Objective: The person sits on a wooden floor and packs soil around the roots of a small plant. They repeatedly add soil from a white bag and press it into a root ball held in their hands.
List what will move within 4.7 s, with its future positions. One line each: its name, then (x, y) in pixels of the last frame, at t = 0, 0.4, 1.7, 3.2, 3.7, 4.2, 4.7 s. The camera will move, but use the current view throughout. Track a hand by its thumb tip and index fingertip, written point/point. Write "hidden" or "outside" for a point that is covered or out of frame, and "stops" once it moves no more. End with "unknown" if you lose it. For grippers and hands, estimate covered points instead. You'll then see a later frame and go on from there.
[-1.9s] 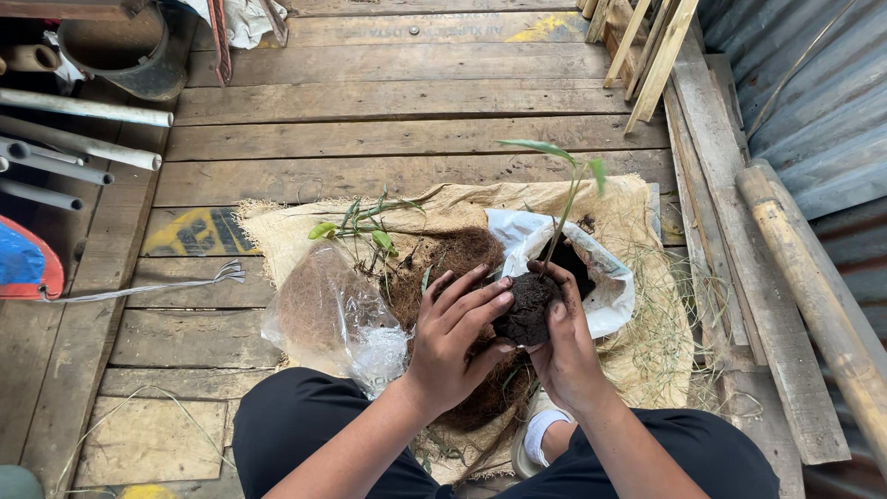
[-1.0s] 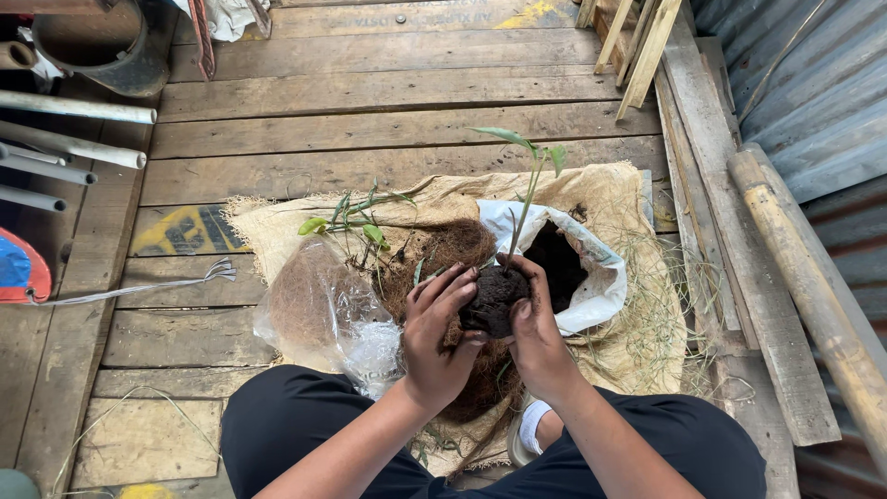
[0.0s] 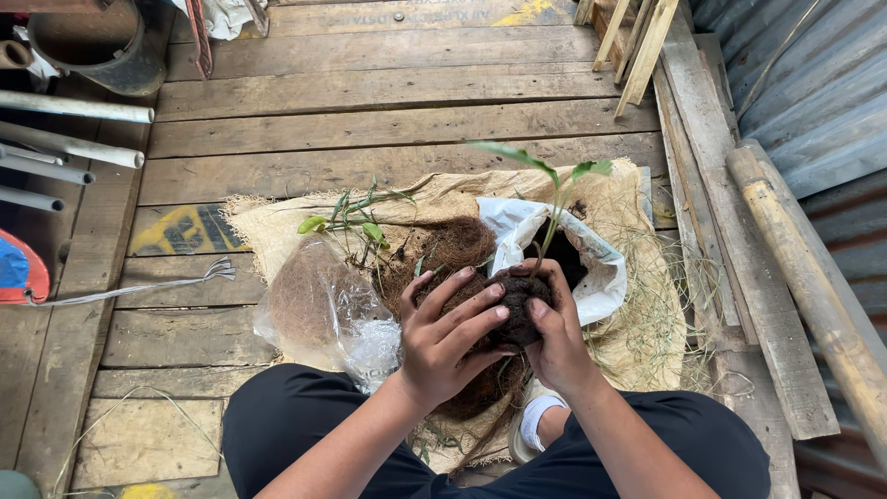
seedling with dark soil root ball: (518, 304) (523, 310) (498, 309) (510, 310) (513, 308) (520, 294) (518, 305)
left hand: (513, 346)/(503, 312) (515, 360)/(500, 316) (518, 358)/(483, 280) (510, 348)/(492, 282) (512, 348)/(497, 277) (502, 324)/(493, 281) (499, 333)/(496, 296)
right hand: (535, 302)/(521, 273) (526, 316)/(525, 281) (497, 325)/(494, 276) (556, 297)/(510, 277) (556, 289)/(514, 276) (561, 290)/(521, 260) (540, 316)/(509, 273)

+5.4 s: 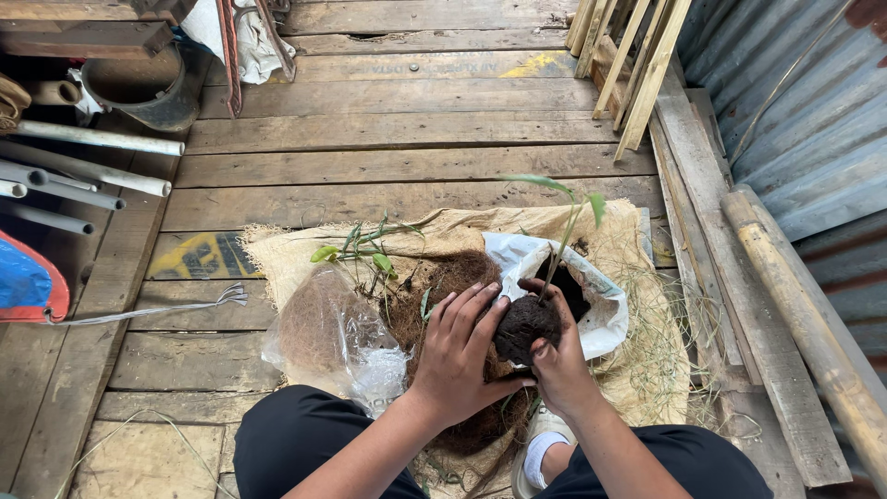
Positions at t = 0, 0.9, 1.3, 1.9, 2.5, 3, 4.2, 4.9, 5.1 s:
seedling with dark soil root ball: (527, 328) (517, 332) (514, 332) (514, 334) (508, 348) (511, 352) (515, 363) (505, 353) (504, 347)
left hand: (533, 383)/(501, 302) (534, 377)/(494, 293) (527, 373)/(497, 298) (523, 377)/(509, 310) (526, 384)/(508, 334) (522, 384)/(504, 346) (512, 377)/(507, 352) (517, 378)/(496, 341) (509, 371)/(497, 333)
right hand: (547, 347)/(525, 288) (548, 334)/(512, 296) (543, 336)/(506, 300) (520, 344)/(504, 304) (511, 368)/(494, 315) (534, 353)/(507, 320) (520, 368)/(507, 333) (527, 369)/(502, 317) (525, 357)/(505, 306)

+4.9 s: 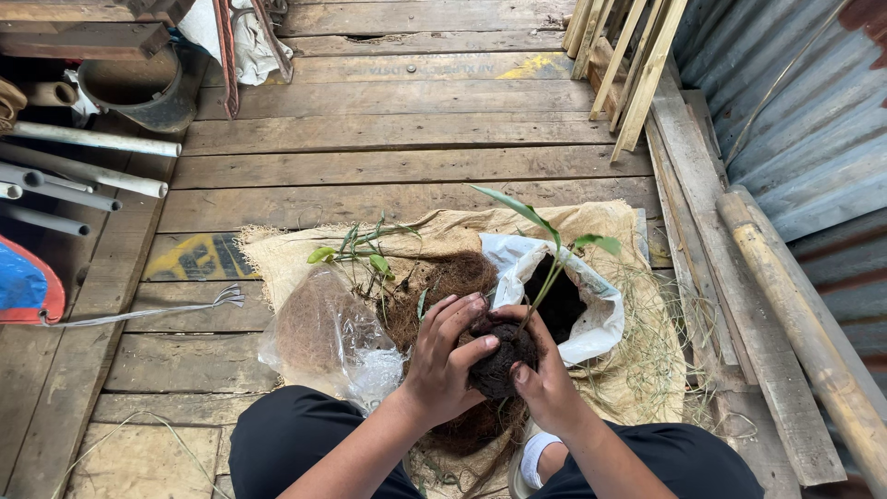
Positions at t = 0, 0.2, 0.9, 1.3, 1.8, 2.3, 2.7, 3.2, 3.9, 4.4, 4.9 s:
seedling with dark soil root ball: (500, 353) (499, 347) (520, 329) (516, 326) (512, 316) (509, 323) (509, 325) (506, 326) (505, 330) (504, 330) (508, 338)
left hand: (512, 378)/(491, 341) (504, 371)/(492, 333) (519, 380)/(509, 302) (509, 386)/(500, 303) (508, 364)/(496, 298) (512, 373)/(490, 299) (511, 381)/(492, 299) (506, 375)/(485, 304) (510, 382)/(480, 305) (507, 381)/(478, 305) (510, 392)/(485, 314)
right hand: (521, 369)/(497, 318) (520, 357)/(500, 306) (534, 333)/(518, 291) (535, 323)/(514, 289) (531, 328)/(518, 283) (531, 333)/(511, 286) (517, 347)/(509, 289) (502, 364)/(507, 290) (534, 341)/(505, 291) (557, 334)/(504, 295) (537, 364)/(513, 304)

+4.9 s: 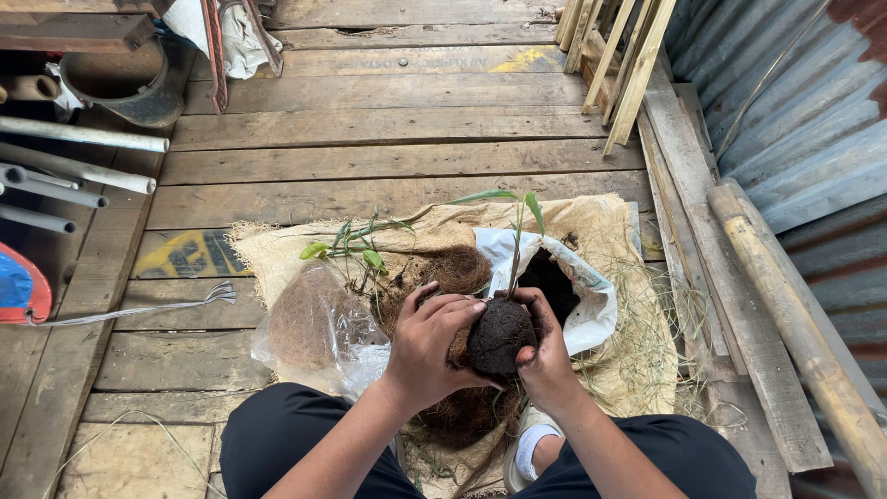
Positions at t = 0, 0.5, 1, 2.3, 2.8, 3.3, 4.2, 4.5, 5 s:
seedling with dark soil root ball: (500, 334) (497, 333) (504, 324) (503, 334) (497, 334) (497, 332) (497, 317) (497, 318) (511, 303)
left hand: (503, 387)/(478, 310) (507, 378)/(473, 315) (506, 372)/(493, 319) (504, 383)/(490, 332) (499, 380)/(478, 322) (504, 380)/(479, 315) (493, 363)/(478, 299) (494, 364)/(479, 300) (489, 346)/(487, 282)
right hand: (530, 359)/(506, 299) (526, 358)/(501, 290) (493, 357)/(500, 295) (517, 340)/(499, 299) (491, 373)/(495, 300) (497, 365)/(496, 300) (492, 347)/(493, 286) (491, 350)/(498, 285) (493, 326)/(516, 269)

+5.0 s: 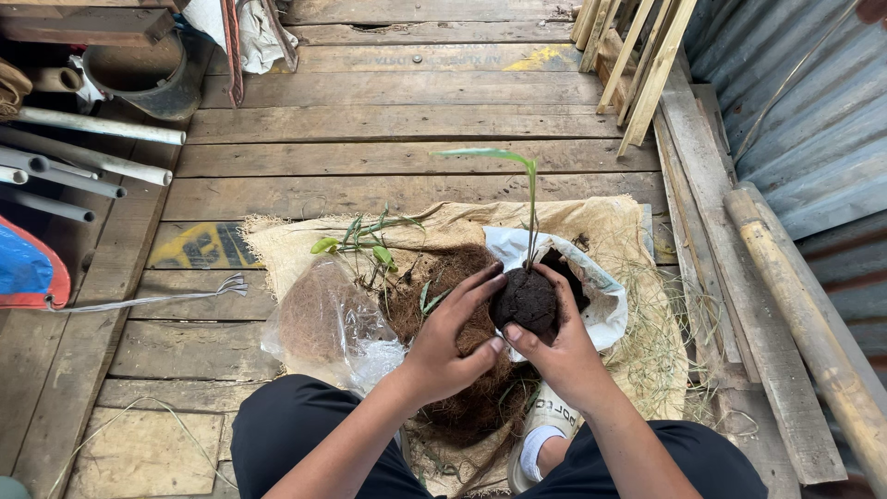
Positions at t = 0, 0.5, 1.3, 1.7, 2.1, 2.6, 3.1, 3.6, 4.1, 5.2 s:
seedling with dark soil root ball: (524, 304) (488, 323) (486, 332) (482, 332) (478, 326) (473, 327) (473, 331) (469, 329) (466, 334) (466, 347)
left hand: (501, 346)/(500, 281) (481, 315)/(492, 293) (480, 316)/(492, 310) (498, 339)/(493, 313) (491, 330)/(489, 304) (468, 313)/(476, 293) (470, 311)/(475, 291) (469, 319)/(479, 303) (469, 331)/(480, 309) (480, 360)/(491, 329)
right hand: (506, 326)/(529, 269) (470, 362)/(488, 286) (480, 374)/(491, 296) (477, 387)/(489, 293) (488, 368)/(488, 292) (479, 364)/(477, 296) (482, 370)/(476, 297) (481, 367)/(473, 303) (477, 368)/(476, 310) (490, 359)/(507, 261)

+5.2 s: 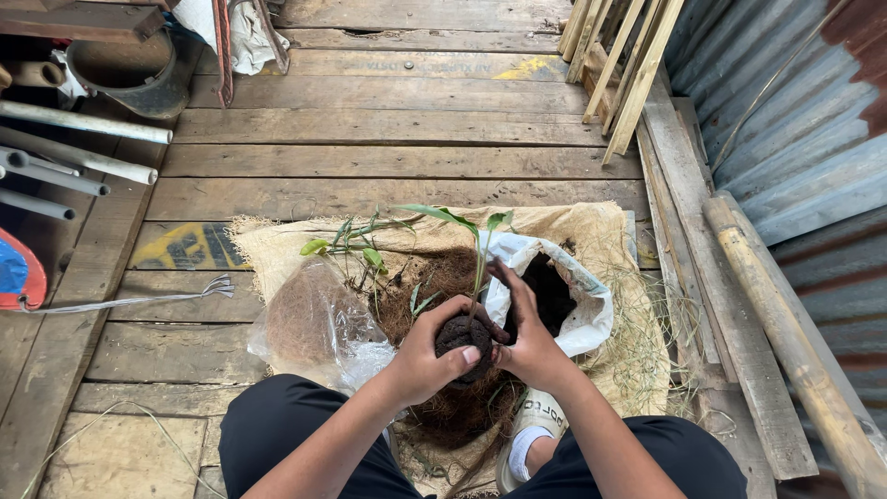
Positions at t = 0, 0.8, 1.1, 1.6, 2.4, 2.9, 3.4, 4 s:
seedling with dark soil root ball: (463, 344) (448, 298) (432, 305) (454, 318) (457, 315) (461, 321) (465, 323) (460, 314)
left hand: (478, 355)/(487, 326) (426, 267)/(457, 276) (387, 262)/(449, 278) (420, 278)/(454, 285) (424, 278)/(459, 287) (435, 283)/(467, 292) (439, 286)/(467, 294) (442, 278)/(467, 284)
right hand: (486, 355)/(503, 261) (502, 322)/(512, 266) (495, 326)/(501, 276) (468, 337)/(487, 279) (465, 343)/(489, 268) (467, 357)/(482, 282) (473, 351)/(482, 282) (485, 321)/(490, 278)

